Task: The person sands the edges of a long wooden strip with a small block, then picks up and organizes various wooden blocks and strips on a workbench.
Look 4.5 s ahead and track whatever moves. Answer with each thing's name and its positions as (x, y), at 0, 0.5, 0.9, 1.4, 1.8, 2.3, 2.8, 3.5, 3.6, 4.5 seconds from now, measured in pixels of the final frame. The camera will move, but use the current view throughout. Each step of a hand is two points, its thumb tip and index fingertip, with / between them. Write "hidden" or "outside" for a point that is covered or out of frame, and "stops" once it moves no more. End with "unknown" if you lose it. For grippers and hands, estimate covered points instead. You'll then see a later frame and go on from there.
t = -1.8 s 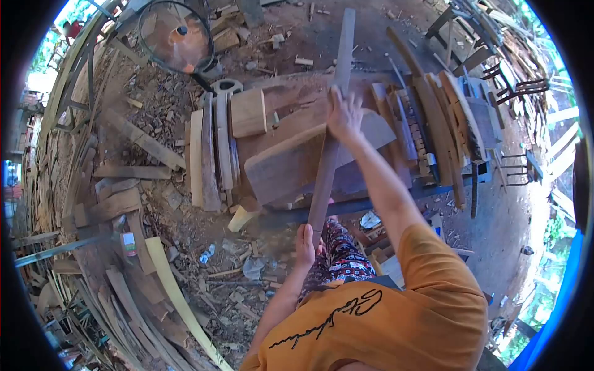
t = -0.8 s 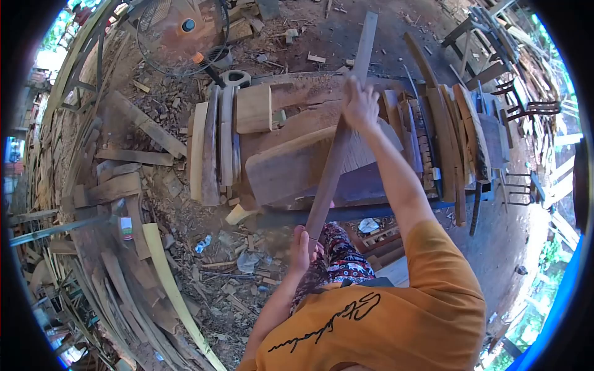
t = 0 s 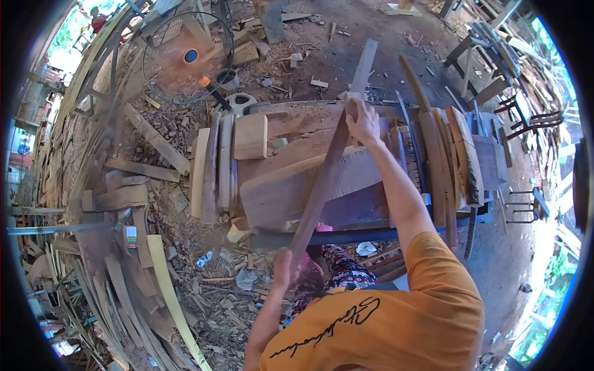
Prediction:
long wooden strip: (336, 150) (348, 168) (356, 190) (345, 163) (328, 157) (351, 178) (370, 200) (358, 184) (360, 184) (354, 163)
small sanding block: (353, 103) (387, 213) (373, 229) (433, 194) (421, 185) (396, 195) (379, 257) (370, 225) (377, 237) (359, 194)
left hand: (286, 251)/(293, 257) (320, 272)/(310, 259) (348, 278)/(334, 262) (340, 279)/(326, 263) (334, 280)/(318, 266) (359, 268)/(353, 263) (384, 267)/(378, 262) (399, 255)/(391, 253) (402, 256)/(392, 252) (398, 253)/(384, 245)
right hand: (350, 118)/(355, 100) (382, 214)/(391, 196) (365, 245)/(375, 226) (429, 208)/(436, 187) (422, 202)/(425, 182) (399, 209)/(400, 189) (384, 265)/(382, 256) (375, 233)/(369, 224) (382, 244)/(376, 236) (365, 203)/(359, 189)

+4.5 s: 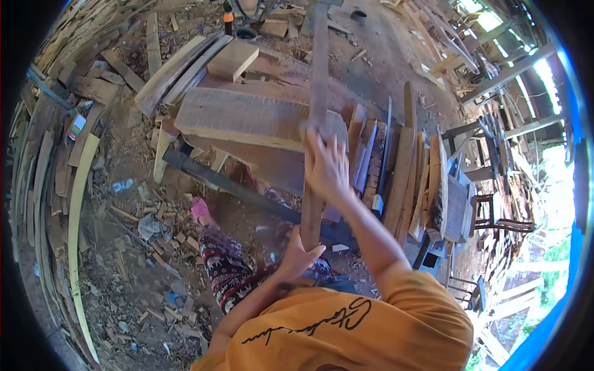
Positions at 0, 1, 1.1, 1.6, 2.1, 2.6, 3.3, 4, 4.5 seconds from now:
long wooden strip: (318, 111) (317, 96) (315, 125) (314, 157) (322, 100) (314, 123) (317, 122) (319, 122) (316, 157)
small sanding block: (309, 135) (308, 117) (302, 167) (306, 103) (306, 126) (302, 195) (308, 195) (303, 201) (310, 103)
right hand: (311, 152)/(312, 129) (306, 125)/(310, 108) (303, 189)/(306, 167) (303, 110)/(310, 93) (302, 138)/(307, 116) (303, 211)/(305, 187) (307, 215)/(310, 192) (307, 217)/(308, 194) (307, 108)/(313, 92)

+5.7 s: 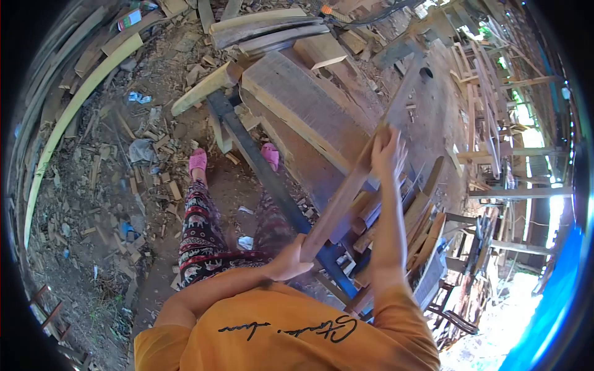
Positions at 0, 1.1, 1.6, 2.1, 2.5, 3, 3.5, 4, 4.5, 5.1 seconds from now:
long wooden strip: (366, 161) (375, 148) (361, 171) (364, 166) (377, 142) (365, 166) (357, 180) (376, 145) (379, 142) (368, 160)
small sanding block: (384, 134) (337, 211) (380, 134) (381, 131) (337, 206) (383, 122) (373, 150) (334, 217) (368, 157) (386, 122)
right hand: (379, 136)/(390, 126) (328, 227)/(342, 210) (373, 137)/(387, 126) (375, 136)/(387, 124) (329, 222)/(343, 204) (378, 128)/(390, 117) (367, 156)/(380, 141) (326, 236)/(338, 217) (361, 166)/(373, 151) (380, 126)/(392, 118)

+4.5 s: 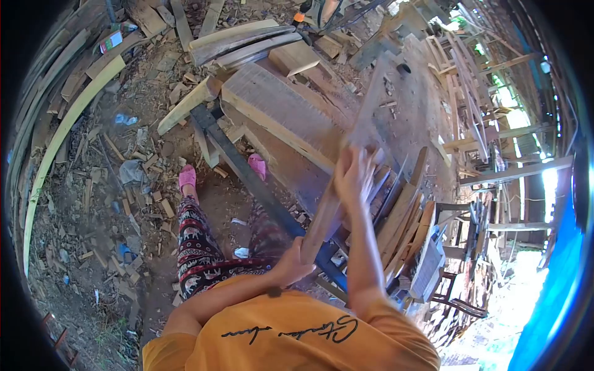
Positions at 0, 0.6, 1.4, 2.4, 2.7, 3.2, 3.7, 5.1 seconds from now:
long wooden strip: (357, 137) (349, 156) (351, 156) (379, 179) (371, 173) (381, 160) (378, 151) (371, 144)
small sanding block: (348, 152) (363, 118) (371, 116) (367, 241) (367, 240) (374, 228) (358, 224) (362, 200)
left hand: (313, 266)/(306, 244) (314, 266)/(306, 241) (310, 264)/(302, 237) (341, 253)/(336, 237) (328, 241)/(323, 227) (332, 244)/(330, 248) (326, 236)/(331, 252) (322, 243)/(329, 263)
right hand: (342, 162)/(352, 146) (357, 123)/(368, 114) (364, 121)/(379, 111) (364, 245)/(372, 235) (359, 244)/(373, 231) (361, 242)/(380, 223) (345, 240)/(367, 222) (348, 219)/(366, 197)

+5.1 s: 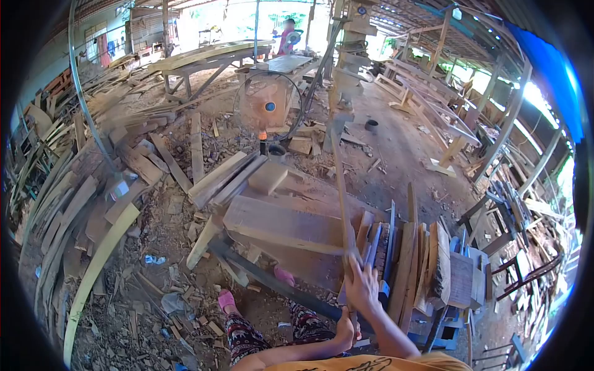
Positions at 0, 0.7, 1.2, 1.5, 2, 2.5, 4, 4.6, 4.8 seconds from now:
long wooden strip: (344, 215) (344, 209) (346, 225) (345, 212) (347, 222) (347, 213) (351, 233) (351, 254) (352, 237)
small sanding block: (351, 260) (350, 254) (353, 264) (351, 221) (357, 278) (351, 220) (348, 192) (351, 212) (349, 191)
right hand: (347, 278)/(353, 256) (347, 271)/(352, 248) (346, 284)/(355, 262) (346, 233)/(350, 216) (352, 291)/(357, 269) (347, 231)/(350, 214) (344, 203)/(347, 190) (348, 223)/(351, 209) (345, 197)/(348, 188)

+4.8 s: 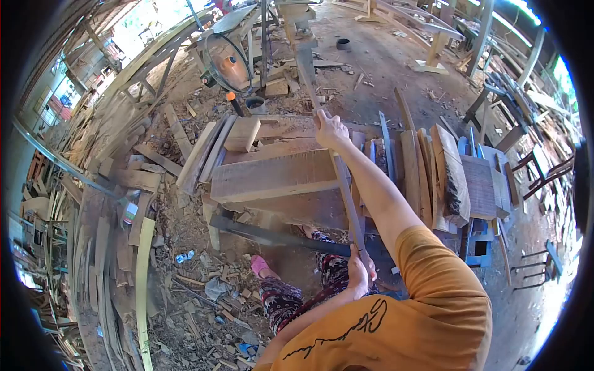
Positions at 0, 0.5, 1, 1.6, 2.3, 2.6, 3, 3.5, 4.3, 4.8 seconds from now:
long wooden strip: (339, 167) (336, 157) (339, 171) (345, 175) (326, 172) (320, 150) (322, 157) (332, 180) (332, 183) (323, 134)
small sanding block: (320, 118) (340, 175) (335, 138) (358, 214) (336, 223) (318, 164) (319, 188) (303, 145) (306, 144) (309, 145)
left hand: (349, 244)/(365, 258) (348, 247)/(364, 259) (347, 246)/(360, 256) (355, 244)/(356, 247) (359, 256)/(357, 253) (352, 251)/(356, 256) (344, 250)/(362, 256) (340, 249)/(358, 256) (337, 250)/(353, 257) (333, 252)/(356, 254)
right hand: (318, 125)/(319, 115) (345, 194)/(341, 171) (331, 150)/(335, 130) (358, 226)/(362, 202) (340, 235)/(337, 213) (322, 171)/(317, 156) (328, 201)/(320, 185) (306, 152)/(300, 137) (309, 154)/(302, 136) (314, 153)/(307, 136)

